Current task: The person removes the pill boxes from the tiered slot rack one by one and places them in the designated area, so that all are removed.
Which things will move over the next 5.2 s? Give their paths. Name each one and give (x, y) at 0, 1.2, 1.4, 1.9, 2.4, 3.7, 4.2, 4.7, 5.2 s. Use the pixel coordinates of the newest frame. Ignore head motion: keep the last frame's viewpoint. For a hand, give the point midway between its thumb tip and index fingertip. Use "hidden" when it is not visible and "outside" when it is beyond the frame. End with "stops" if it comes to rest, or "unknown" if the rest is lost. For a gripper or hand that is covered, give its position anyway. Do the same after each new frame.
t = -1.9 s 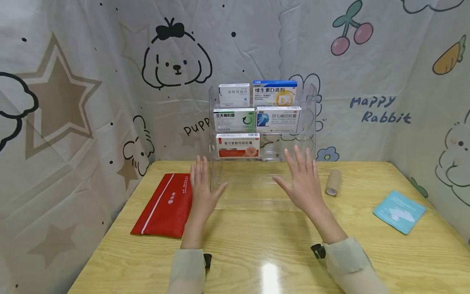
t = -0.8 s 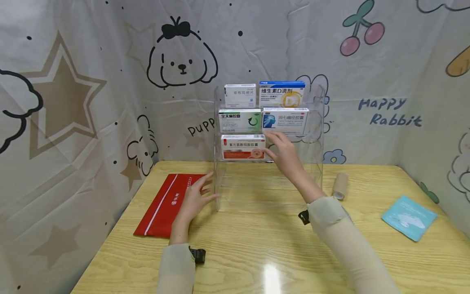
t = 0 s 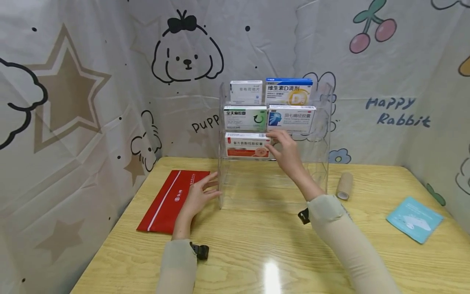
red and white pill box: (248, 145) (249, 140) (250, 137) (257, 135) (263, 147) (246, 208) (244, 222) stops
right hand: (264, 140) (267, 137) (269, 135) (278, 136) (285, 149) (267, 202) (263, 213) stops

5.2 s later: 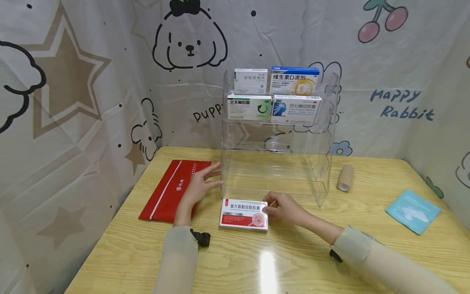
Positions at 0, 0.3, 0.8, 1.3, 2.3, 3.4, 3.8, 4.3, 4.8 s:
white pill box with blue head graphic: (296, 110) (296, 110) (296, 110) (296, 110) (296, 110) (294, 110) (296, 109) (298, 106) (304, 96)
right hand: (262, 206) (261, 206) (261, 207) (264, 198) (309, 112) (309, 105) (311, 104) (313, 100) (321, 92)

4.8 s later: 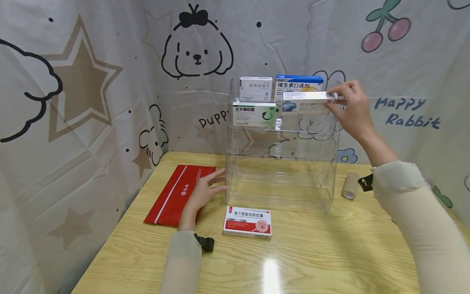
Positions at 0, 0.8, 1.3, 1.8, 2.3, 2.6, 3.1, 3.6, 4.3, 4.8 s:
white pill box with blue head graphic: (308, 103) (307, 134) (307, 167) (306, 200) (308, 224) (308, 228) (308, 227) (305, 227) stops
right hand: (325, 99) (327, 133) (327, 167) (323, 197) (321, 215) (322, 219) (321, 216) (317, 216) stops

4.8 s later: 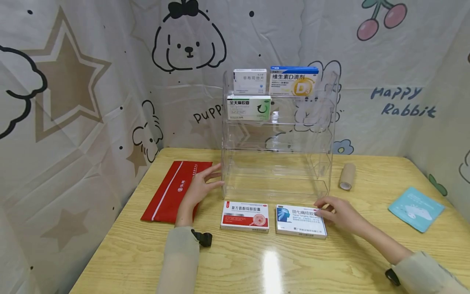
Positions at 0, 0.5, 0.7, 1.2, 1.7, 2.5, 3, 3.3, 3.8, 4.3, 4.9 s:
green and white pill box: (249, 109) (249, 109) (249, 109) (249, 109) (249, 109) (249, 109) (249, 109) (252, 105) (260, 93) (267, 112) (262, 169)
right hand: (313, 208) (309, 181) (304, 166) (291, 125) (272, 105) (263, 106) (264, 105) (267, 102) (278, 94) (287, 115) (283, 168)

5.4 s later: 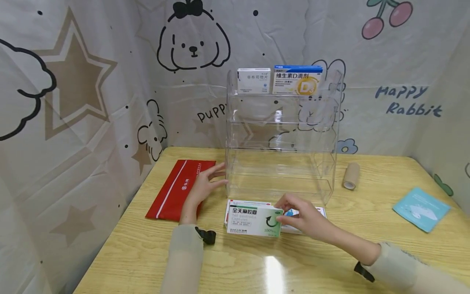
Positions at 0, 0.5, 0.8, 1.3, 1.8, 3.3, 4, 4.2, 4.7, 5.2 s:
green and white pill box: (254, 220) (250, 243) (249, 246) (248, 247) stops
right hand: (274, 213) (269, 233) (268, 236) (265, 237) (263, 238) (305, 119) (317, 73) (315, 72) stops

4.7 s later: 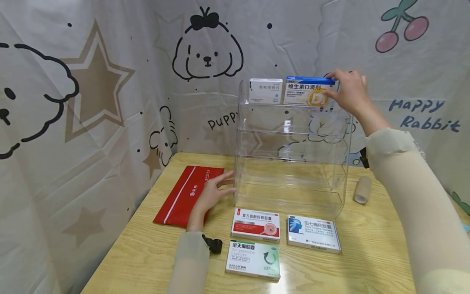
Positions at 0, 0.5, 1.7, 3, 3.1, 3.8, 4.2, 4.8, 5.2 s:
blue, white and yellow vitamin D box: (308, 92) (309, 90) (323, 88) (321, 190) (320, 201) (319, 257) (321, 269) stops
right hand: (323, 84) (324, 83) (341, 87) (339, 186) (340, 197) (337, 244) (338, 256) (336, 258) (334, 257)

